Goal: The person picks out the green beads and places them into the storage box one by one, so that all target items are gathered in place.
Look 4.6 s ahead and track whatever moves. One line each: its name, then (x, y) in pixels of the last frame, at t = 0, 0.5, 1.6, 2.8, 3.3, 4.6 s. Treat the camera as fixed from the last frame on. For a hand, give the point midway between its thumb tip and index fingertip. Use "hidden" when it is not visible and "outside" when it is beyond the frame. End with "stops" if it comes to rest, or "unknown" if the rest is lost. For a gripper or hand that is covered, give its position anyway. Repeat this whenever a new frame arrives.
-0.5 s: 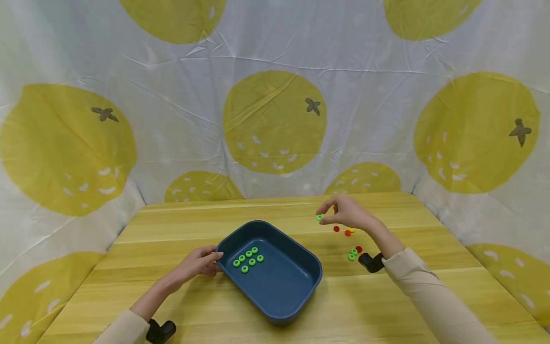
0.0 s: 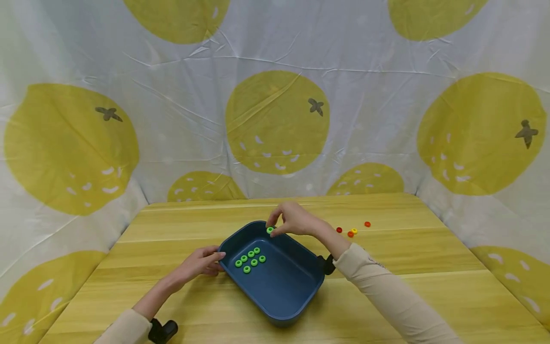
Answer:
green ring bead: (271, 230) (252, 262) (255, 272) stops
green ring bead: (354, 257) (354, 257) (354, 257) (354, 257) (354, 256) (321, 220)
right hand: (263, 233) (245, 264) (248, 250) (336, 232) (349, 255) (315, 225)

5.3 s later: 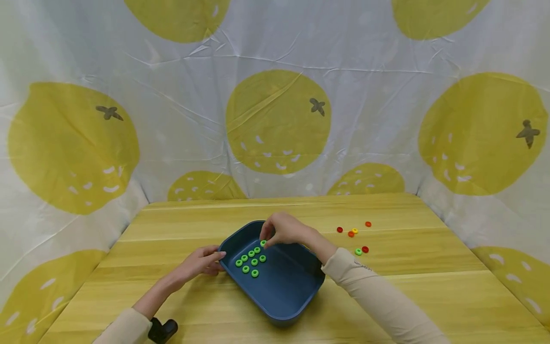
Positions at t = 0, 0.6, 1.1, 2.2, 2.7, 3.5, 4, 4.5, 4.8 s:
green ring bead: (263, 244) (265, 265) stops
green ring bead: (358, 251) (358, 251) (358, 251) (358, 251) (358, 251) (359, 251) (358, 250) (358, 241) (348, 218)
right hand: (258, 246) (257, 267) (257, 266) (330, 221) (351, 240) (353, 254) (353, 253) (352, 244) (342, 222)

